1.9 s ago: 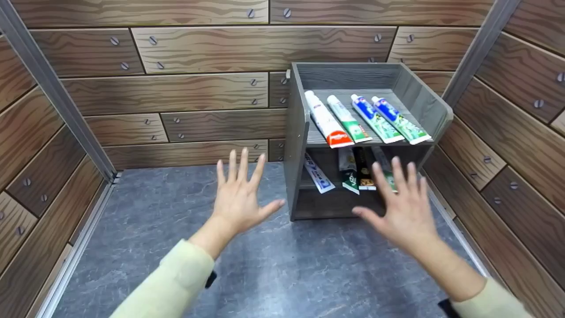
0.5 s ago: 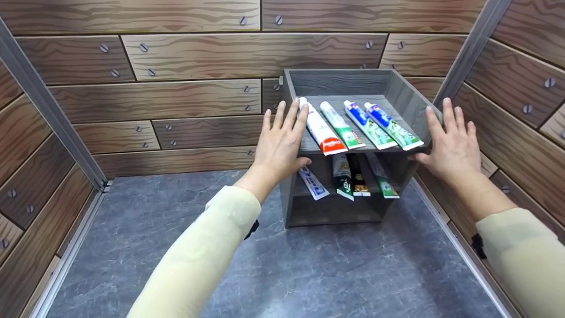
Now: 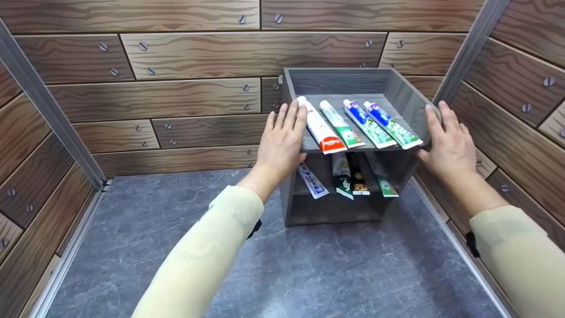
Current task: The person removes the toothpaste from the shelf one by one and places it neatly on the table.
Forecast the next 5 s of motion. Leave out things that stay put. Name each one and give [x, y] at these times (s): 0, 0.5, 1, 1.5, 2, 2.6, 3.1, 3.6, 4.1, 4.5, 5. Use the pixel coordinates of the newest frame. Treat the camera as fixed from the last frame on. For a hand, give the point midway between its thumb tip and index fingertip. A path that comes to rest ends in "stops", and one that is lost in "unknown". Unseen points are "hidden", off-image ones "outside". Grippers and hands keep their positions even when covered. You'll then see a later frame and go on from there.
gray wooden shelf unit: [350, 149] [347, 149] [334, 150] [305, 152] [282, 155] [268, 158] stops
left hand: [313, 136] [309, 137] [291, 138] [259, 140] [232, 144] [217, 149] [216, 149] [216, 149] [216, 149] [218, 149] [237, 154]
right hand: [426, 135] [424, 135] [408, 136] [377, 137] [353, 138] [339, 141] [339, 138] stops

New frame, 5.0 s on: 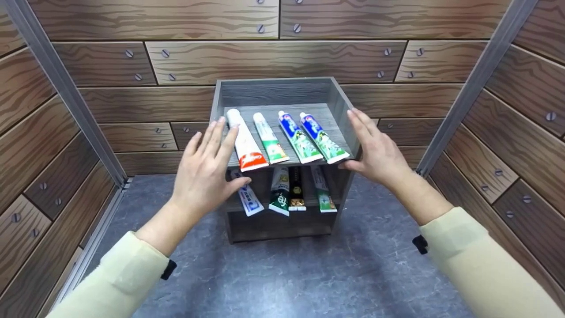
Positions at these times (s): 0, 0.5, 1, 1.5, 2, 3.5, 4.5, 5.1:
white and red toothpaste tube: [246, 141] [246, 141] [246, 141] [244, 139] [245, 145] [242, 159] [236, 155] [185, 135]
left hand: [253, 160] [275, 163] [276, 156] [275, 160] [270, 165] [265, 172] [256, 174] [207, 157]

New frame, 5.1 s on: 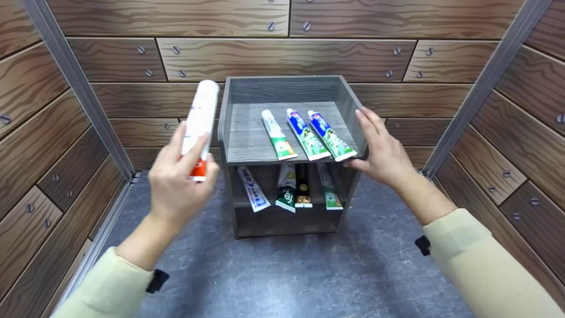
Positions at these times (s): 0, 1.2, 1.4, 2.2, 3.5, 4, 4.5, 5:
white and red toothpaste tube: [200, 129] [194, 200] [200, 206] [214, 220] [218, 225] [218, 226] stops
left hand: [218, 152] [211, 212] [215, 219] [229, 232] [234, 244] [234, 244] [224, 228] [210, 197]

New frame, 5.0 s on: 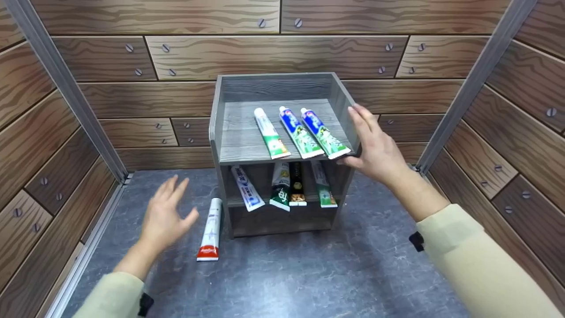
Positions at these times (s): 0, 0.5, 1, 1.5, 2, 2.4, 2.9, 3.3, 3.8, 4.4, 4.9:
slim white and green toothpaste tube: [271, 134] [271, 134] [271, 134] [271, 134] [271, 134] [272, 135] [272, 135] [270, 134] [271, 139] [269, 145] [266, 146]
left hand: [203, 198] [198, 161] [237, 134] [293, 143] [296, 142] [291, 135] [294, 141] [289, 142] [286, 146] [284, 155] [280, 158]

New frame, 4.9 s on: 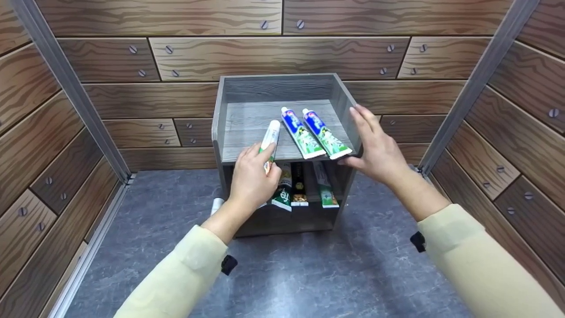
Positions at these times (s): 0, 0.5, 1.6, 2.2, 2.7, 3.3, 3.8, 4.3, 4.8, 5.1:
slim white and green toothpaste tube: [268, 147] [264, 146] [250, 140] [232, 131] [183, 129] [173, 173] [183, 200] [187, 215] [190, 220] [189, 223]
left hand: [282, 159] [278, 159] [266, 152] [249, 143] [200, 142] [189, 182] [197, 207] [201, 220] [203, 225] [203, 228]

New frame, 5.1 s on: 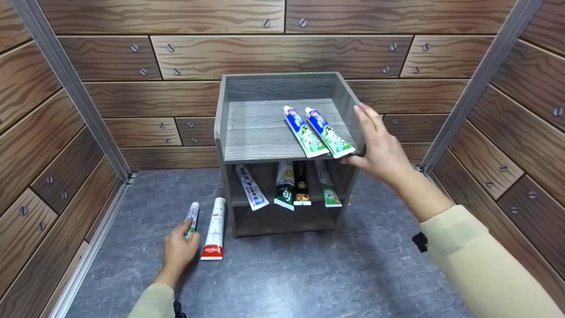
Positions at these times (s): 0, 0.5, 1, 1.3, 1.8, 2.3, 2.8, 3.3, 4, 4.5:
slim white and green toothpaste tube: [191, 223] [198, 224] [202, 225] [201, 224] [201, 225] [202, 226] [205, 215] stops
left hand: [204, 228] [210, 230] [213, 233] [212, 233] [212, 233] [212, 233] [218, 223] [240, 215] [269, 198] [295, 166]

